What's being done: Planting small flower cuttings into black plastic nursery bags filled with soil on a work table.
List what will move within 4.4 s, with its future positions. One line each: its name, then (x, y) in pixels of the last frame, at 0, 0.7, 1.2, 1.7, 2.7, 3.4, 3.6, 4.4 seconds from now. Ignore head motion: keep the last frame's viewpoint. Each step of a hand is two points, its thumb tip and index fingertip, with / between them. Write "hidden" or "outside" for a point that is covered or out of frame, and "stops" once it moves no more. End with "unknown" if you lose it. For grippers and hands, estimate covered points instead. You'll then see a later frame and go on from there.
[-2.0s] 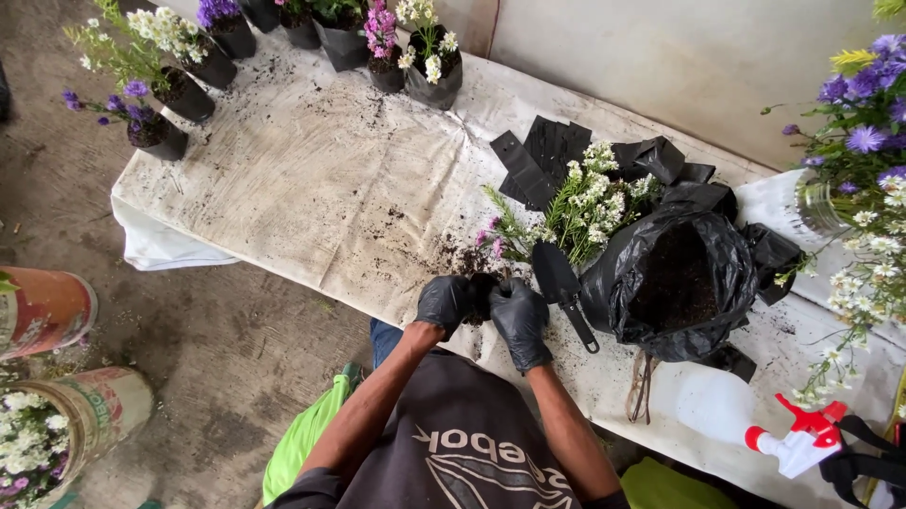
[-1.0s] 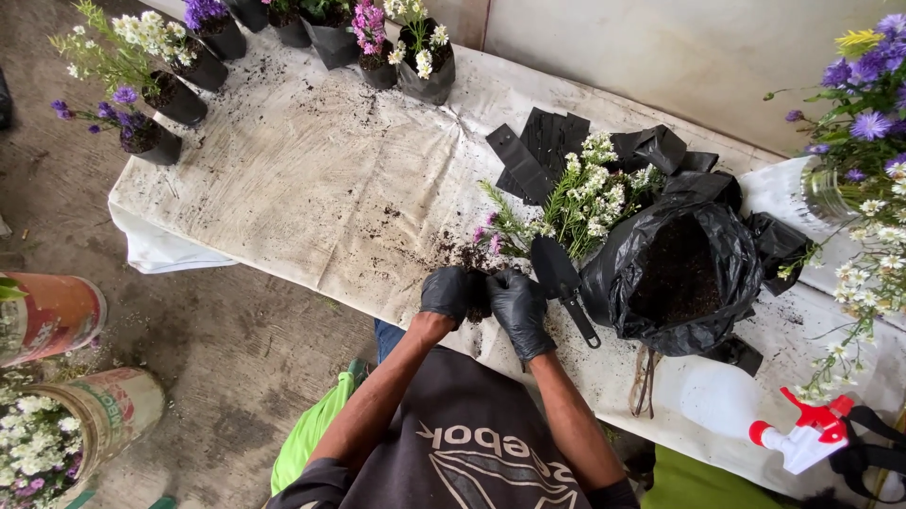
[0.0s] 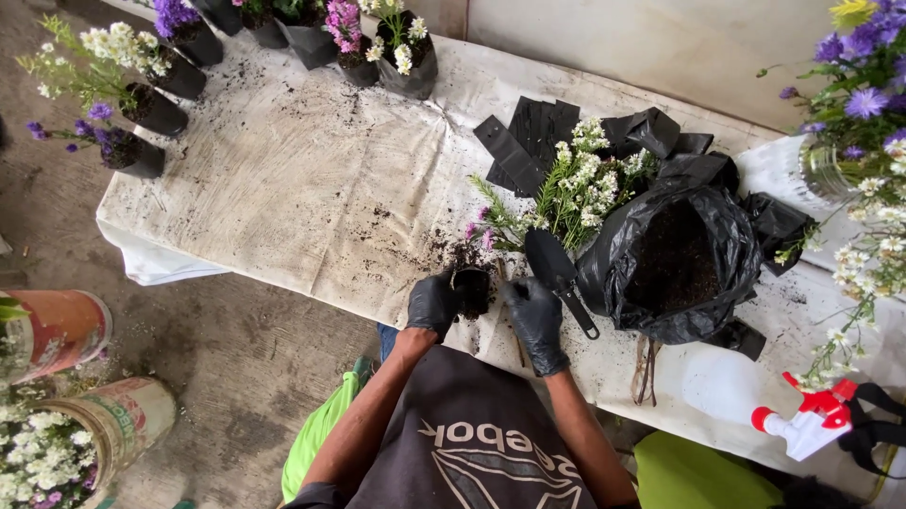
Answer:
black hand trowel: (558, 277) (558, 277) (558, 277) (558, 277) (576, 309) (667, 311) (670, 302) (643, 322)
left hand: (466, 289)/(457, 271) (468, 279)/(459, 274) (473, 276)/(460, 275) (477, 278)/(464, 264) (479, 281)/(464, 259) (467, 287)/(469, 262) (471, 287)/(476, 268) (462, 276)/(456, 268)
right hand: (498, 283)/(505, 287) (473, 276)/(485, 274) (503, 287)/(511, 287) (518, 320)/(525, 320) (612, 349)/(608, 346) (682, 333)/(685, 333) (669, 322)/(682, 325) (670, 358)/(666, 356)

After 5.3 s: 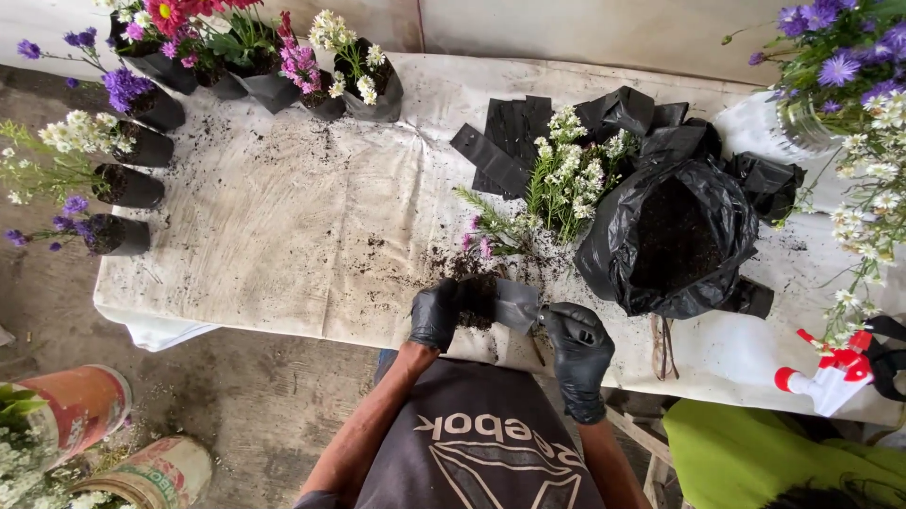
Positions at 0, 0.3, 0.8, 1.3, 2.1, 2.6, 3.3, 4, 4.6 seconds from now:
black hand trowel: (521, 308) (521, 310) (510, 308) (509, 312) (515, 317) (508, 313) (711, 288) (698, 255) (637, 305)
left hand: (468, 285)/(460, 294) (464, 284)/(456, 272) (469, 287)/(466, 273) (472, 286)/(467, 273) (478, 281)/(469, 280) (474, 284)/(466, 278) (481, 289)/(473, 272) (486, 287)/(478, 273) (472, 284)/(474, 270)
right hand: (532, 308)/(543, 303) (540, 318)/(550, 314) (527, 312)/(539, 309) (531, 312)/(537, 320) (530, 316)/(540, 327) (527, 316)/(531, 332) (727, 310)/(735, 321) (714, 278)/(719, 286) (673, 343)/(656, 331)

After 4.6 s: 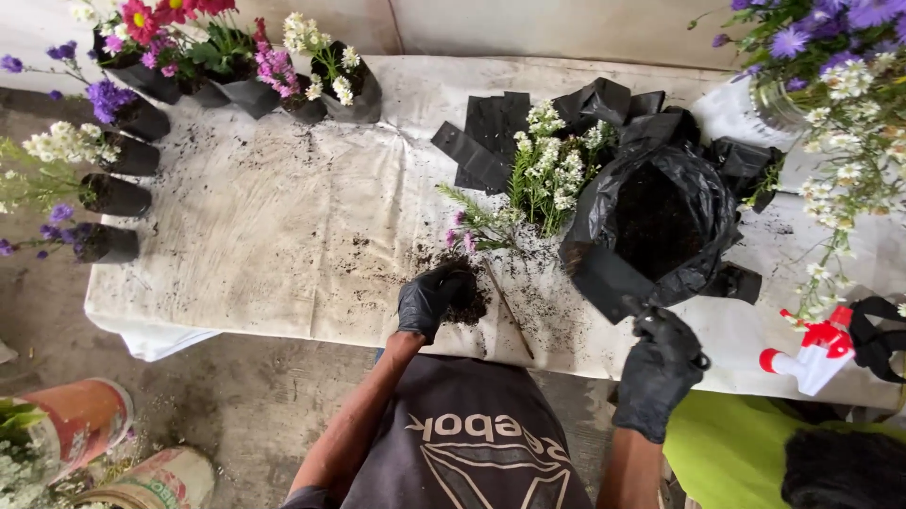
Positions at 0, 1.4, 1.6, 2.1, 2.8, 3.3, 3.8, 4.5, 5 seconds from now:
small black nursery bag of soil: (457, 286) (459, 288) (462, 287) (434, 295) (353, 283) stops
black hand trowel: (617, 288) (537, 317) (531, 333) (534, 342) (514, 328) (495, 279) (485, 271) (518, 340) (474, 343)
left hand: (458, 277)/(461, 264) (472, 312)/(441, 258) (477, 304)/(441, 255) (445, 299)/(403, 262) (374, 297)/(329, 251) (368, 315)/(309, 276) (402, 333)/(376, 307) (437, 299)/(433, 271) (449, 299)/(446, 267)
right hand: (657, 326)/(639, 314) (569, 339)/(575, 330) (560, 360)/(571, 345) (560, 371)/(562, 358) (536, 366)/(537, 338) (513, 302)/(510, 277) (494, 289)/(483, 271) (531, 380)/(543, 358) (479, 374)/(486, 356)

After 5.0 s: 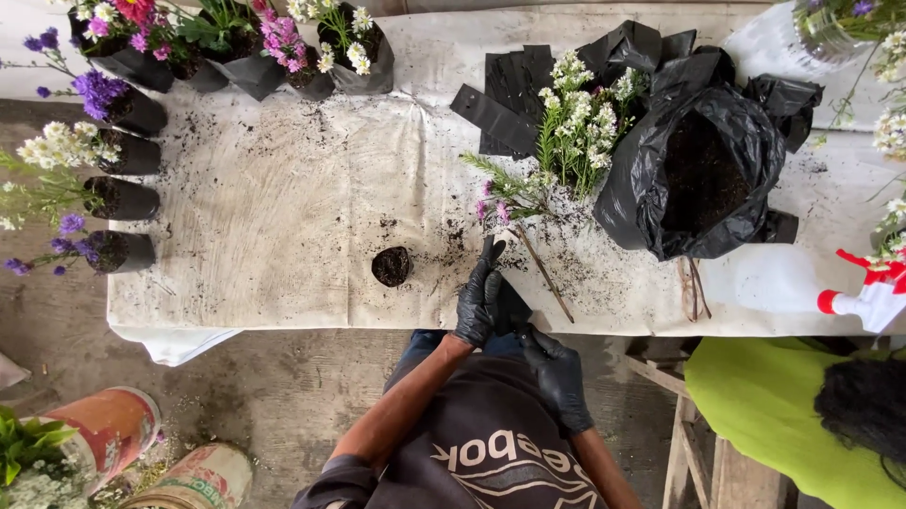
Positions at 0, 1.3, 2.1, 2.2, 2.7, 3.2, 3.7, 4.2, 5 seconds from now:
small black nursery bag of soil: (391, 266) (491, 258) (487, 260) (485, 258) (477, 263) (488, 262) stops
black hand trowel: (515, 314) (562, 276) (544, 272) (543, 273) (520, 289) (541, 272) (539, 268) (535, 272) (539, 292)
left hand: (497, 273)/(490, 239) (499, 268)/(470, 218) (495, 284)/(485, 231) (494, 285)/(485, 235) (484, 275)/(466, 225) (474, 282)/(467, 230) (487, 292)/(463, 238) (499, 264)/(473, 234) (486, 256)/(478, 237)
right hand: (524, 344)/(528, 326) (585, 318)/(591, 290) (564, 310)/(571, 286) (563, 314)/(569, 297) (544, 321)/(542, 304) (559, 317)/(563, 295) (560, 313)/(568, 289) (557, 322)/(562, 295) (564, 333)/(566, 310)

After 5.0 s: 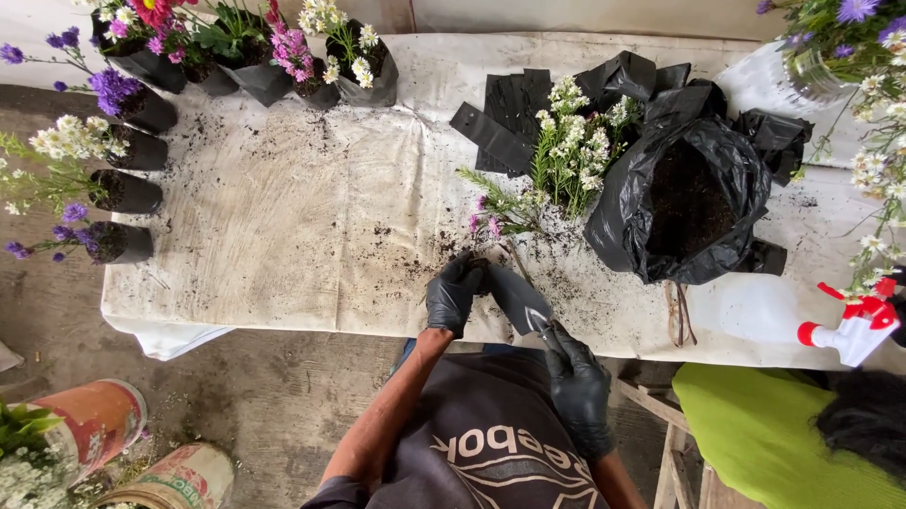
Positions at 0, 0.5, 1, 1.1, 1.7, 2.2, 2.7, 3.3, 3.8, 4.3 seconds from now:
black hand trowel: (525, 308) (528, 299) (509, 298) (510, 298) (524, 302) (541, 318) (523, 311) (513, 317) (497, 327) (556, 302)
left hand: (478, 270)/(471, 252) (477, 269)/(472, 254) (458, 268)/(463, 253) (457, 270)/(462, 254) (472, 296)/(460, 245) (491, 292)/(466, 234) (488, 292)/(464, 241) (480, 296)/(471, 236) (483, 296)/(467, 242) (479, 305)/(467, 241)
right hand: (548, 350)/(551, 328) (549, 346)/(558, 325) (533, 341)/(539, 318) (532, 339)/(536, 319) (544, 345)/(547, 323) (555, 366)/(557, 345) (543, 363)/(532, 345) (534, 361)/(535, 338) (522, 368)/(518, 348) (568, 349)/(578, 328)

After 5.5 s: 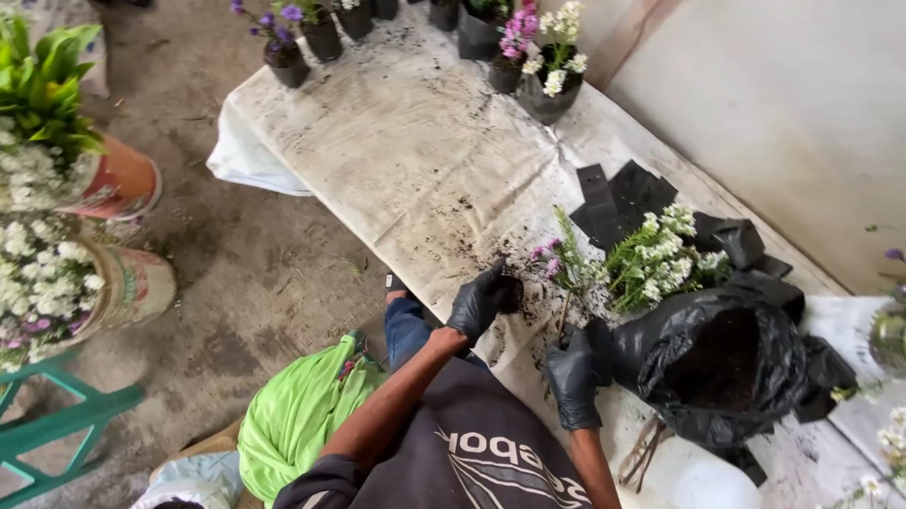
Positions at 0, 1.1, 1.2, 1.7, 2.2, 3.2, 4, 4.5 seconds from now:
thin wooden stick: (563, 320) (539, 286) (534, 287) (528, 292) (527, 289) (524, 293) (518, 292) (534, 280)
left hand: (507, 294)/(505, 260) (515, 312)/(509, 247) (516, 306)/(508, 249) (514, 299)/(508, 250) (505, 296)/(505, 243) (507, 301)/(508, 245) (501, 296)/(505, 239) (508, 300)/(511, 242)
right hand: (557, 336)/(562, 329) (522, 277)/(526, 277) (521, 280)/(522, 278) (518, 283)/(517, 281) (514, 276)/(516, 277) (509, 284)/(514, 286) (501, 277)/(509, 280) (509, 271)/(519, 274)

